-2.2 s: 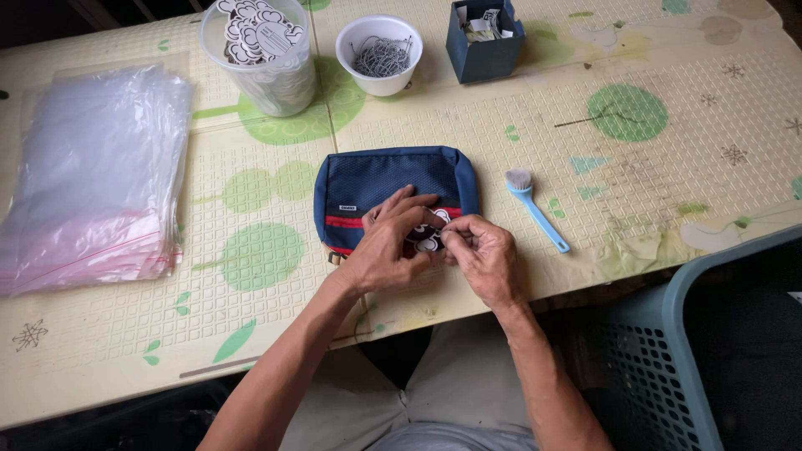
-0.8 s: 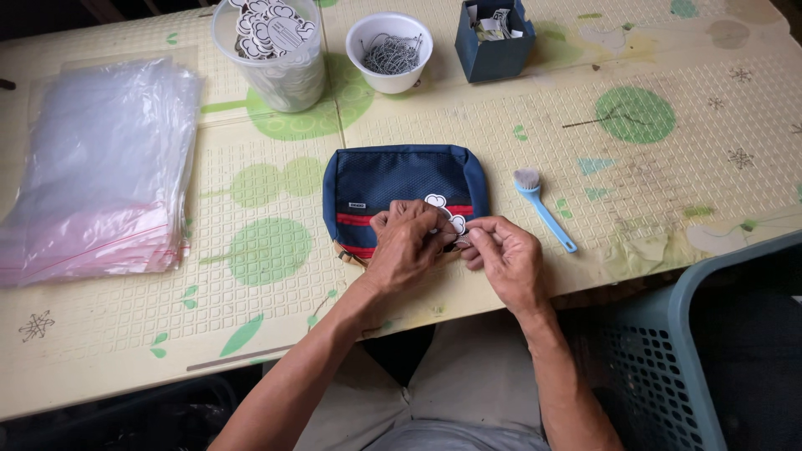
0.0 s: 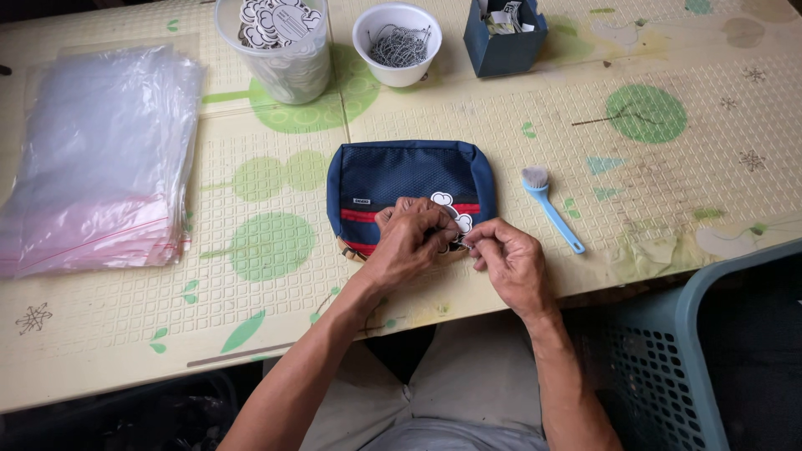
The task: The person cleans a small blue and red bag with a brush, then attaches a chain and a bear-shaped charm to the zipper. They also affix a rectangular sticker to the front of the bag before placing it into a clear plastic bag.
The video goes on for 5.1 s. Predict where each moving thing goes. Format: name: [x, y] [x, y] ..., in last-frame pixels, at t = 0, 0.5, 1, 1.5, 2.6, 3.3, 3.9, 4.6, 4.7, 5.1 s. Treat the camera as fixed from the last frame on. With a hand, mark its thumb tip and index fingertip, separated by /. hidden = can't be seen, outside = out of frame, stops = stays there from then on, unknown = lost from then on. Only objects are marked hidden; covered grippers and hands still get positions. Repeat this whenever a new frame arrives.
small metal ball chain: [464, 243] [461, 241] [462, 241] [456, 231] [451, 228] [454, 228] [455, 235] [463, 250] [465, 250] [461, 236]
right hand: [478, 237]/[467, 237] [471, 237]/[464, 231] [467, 230]/[468, 231] [463, 230]/[461, 225] [463, 235]/[456, 222] [464, 237]/[464, 218] [461, 230]/[467, 221] [472, 252]/[469, 254] [473, 248]/[472, 253] [474, 221]/[468, 230]

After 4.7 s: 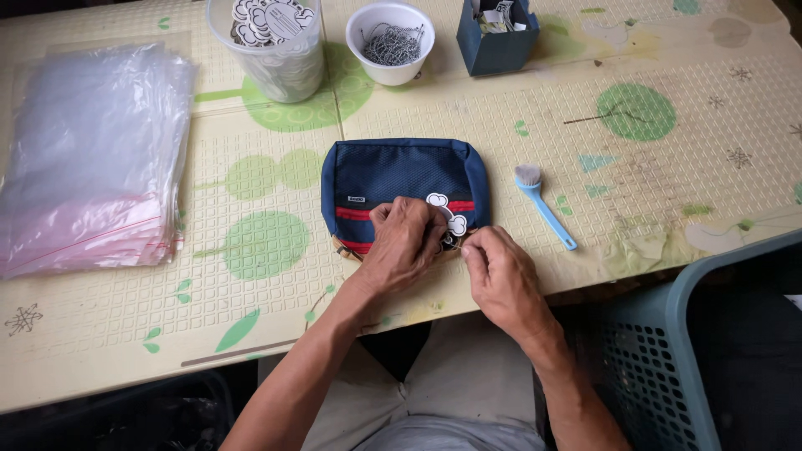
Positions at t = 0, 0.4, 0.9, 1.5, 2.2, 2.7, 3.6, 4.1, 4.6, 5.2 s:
small metal ball chain: [459, 247] [455, 233] [447, 224] [451, 230] [451, 229] [471, 242] [458, 250] [458, 237] stops
right hand: [466, 245]/[466, 249] [467, 218]/[461, 227] [448, 225]/[443, 227] [456, 225]/[453, 226] [459, 227]/[454, 227] [490, 225]/[484, 219] [461, 240]/[461, 245] [464, 231]/[466, 236] [465, 231]/[459, 228] [469, 232]/[463, 233]

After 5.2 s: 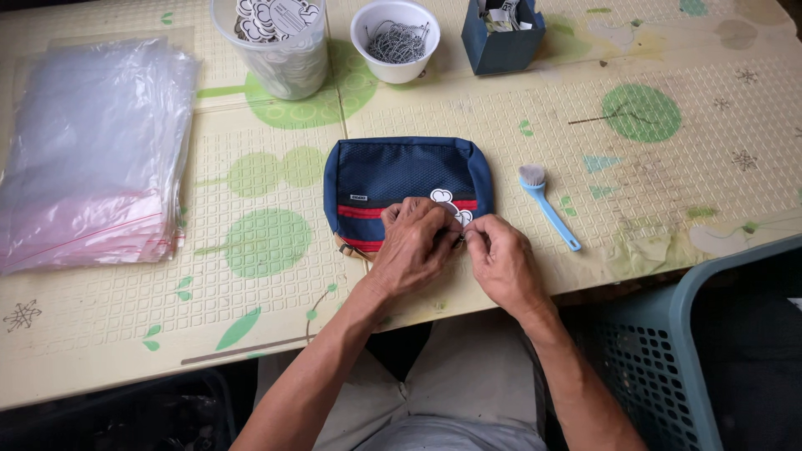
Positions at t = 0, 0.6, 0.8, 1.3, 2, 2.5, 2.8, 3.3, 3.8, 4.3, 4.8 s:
left hand: [456, 237]/[457, 227] [452, 243]/[452, 226] [458, 243]/[452, 229] [467, 252]/[453, 220] [467, 250]/[452, 214] [445, 223]/[434, 209] [436, 222]/[428, 210] [442, 222]/[426, 207] [361, 213]/[342, 196] [338, 200]/[331, 204] [338, 191]/[329, 202]
right hand: [472, 232]/[466, 233] [473, 228]/[463, 234] [473, 228]/[463, 235] [472, 230]/[463, 238] [472, 231]/[463, 238] [471, 235]/[467, 239] [470, 235]/[469, 240] [475, 232]/[473, 235] [464, 217]/[482, 200] [534, 49]/[529, 48] [507, 18]/[513, 3]

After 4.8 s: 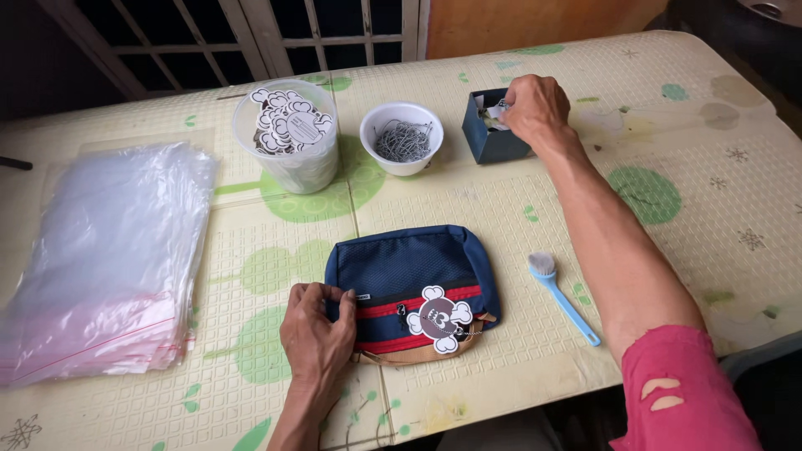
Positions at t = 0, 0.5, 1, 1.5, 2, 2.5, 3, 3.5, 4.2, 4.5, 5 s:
rectangular NAWRI sticker: hidden hidden hidden hidden [509, 100] [455, 175] [379, 314] [375, 309] [377, 309] [379, 308] [398, 279]
left hand: [350, 292]/[341, 303] [348, 293]/[339, 304] [349, 293]/[340, 302] [349, 291]/[340, 302] [349, 292]/[340, 302] [336, 286]/[320, 286] [353, 313]/[352, 297] [350, 312]/[353, 297] [354, 312]/[357, 298] [357, 312]/[360, 298] [340, 295]/[330, 276]
right hand: [504, 117]/[508, 104] [535, 94]/[525, 91] [532, 104]/[523, 86] [489, 112]/[495, 107] [531, 79]/[517, 80] [479, 162]/[468, 155] [395, 305]/[385, 300] [383, 324]/[377, 303] [383, 322]/[380, 301] [379, 321]/[375, 303] [410, 288]/[407, 273]

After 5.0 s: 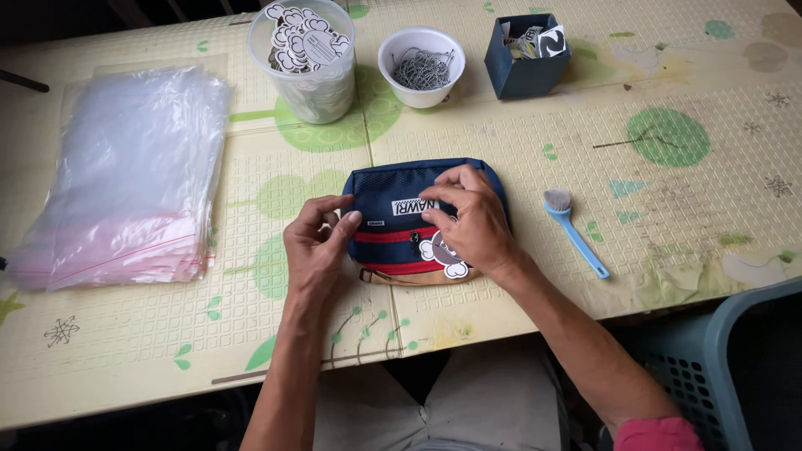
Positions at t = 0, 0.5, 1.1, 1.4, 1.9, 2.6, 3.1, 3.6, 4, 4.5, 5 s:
blue and red zipper pouch: [425, 220] [424, 221] [429, 221] [433, 222] [431, 224] [434, 226] [433, 226] [433, 227] [436, 224] [470, 225] [477, 223]
clear zip plastic bag: hidden hidden hidden hidden hidden [127, 178] [128, 178] [120, 184] [203, 241] [312, 245] [307, 244]
left hand: [356, 214]/[347, 196] [374, 227]/[366, 205] [375, 226]/[368, 204] [377, 228]/[370, 205] [369, 220]/[368, 206] [130, 224]/[123, 208] [143, 219]/[131, 215] [98, 196]/[105, 200] [186, 210]/[187, 224] [351, 218]/[341, 227] [392, 268]/[373, 244]
right hand: [426, 212]/[423, 196] [426, 220]/[425, 194] [482, 202]/[482, 180] [482, 201]/[479, 185] [486, 192]/[482, 183] [482, 201]/[484, 187] [480, 204]/[483, 187] [481, 203]/[483, 187] [485, 203]/[485, 184] [524, 206]/[519, 188] [533, 202]/[533, 185]

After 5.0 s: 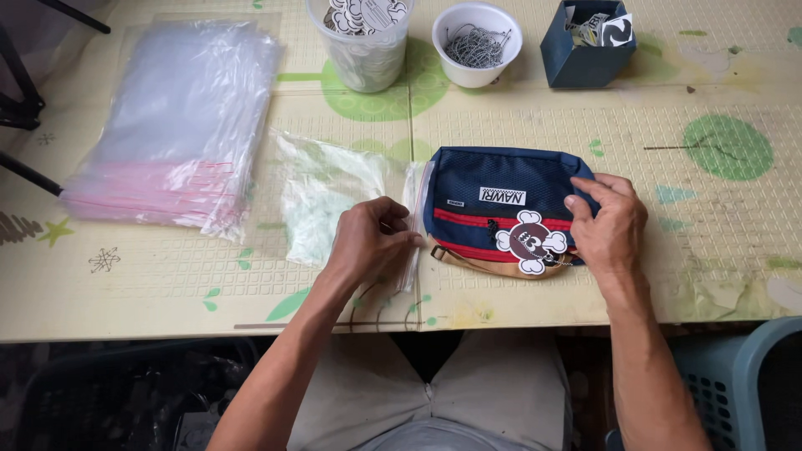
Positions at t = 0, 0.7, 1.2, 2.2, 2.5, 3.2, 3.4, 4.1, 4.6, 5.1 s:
blue and red zipper pouch: [510, 212] [540, 200] [543, 200] [543, 200] [544, 198] [506, 207] [506, 207] [484, 201] [481, 205] [478, 197]
clear zip plastic bag: [341, 208] [345, 210] [333, 209] [331, 201] [334, 201] [332, 198] [333, 197] stops
left hand: [422, 243]/[405, 217] [410, 222]/[408, 219] [403, 226]/[405, 213] [410, 203]/[423, 189] [422, 203]/[426, 191] [414, 198]/[417, 184] [425, 199]/[430, 187] [432, 196]/[430, 182] [419, 196]/[425, 169] [438, 208]/[434, 180]
right hand: [572, 196]/[575, 179] [604, 186]/[614, 169] [417, 215]/[415, 210] [576, 199]/[625, 164] [472, 264]/[487, 218] [456, 254]/[455, 255] [450, 251]/[446, 248] [426, 243]/[429, 243] [529, 203]/[555, 176] [539, 189]/[547, 165]

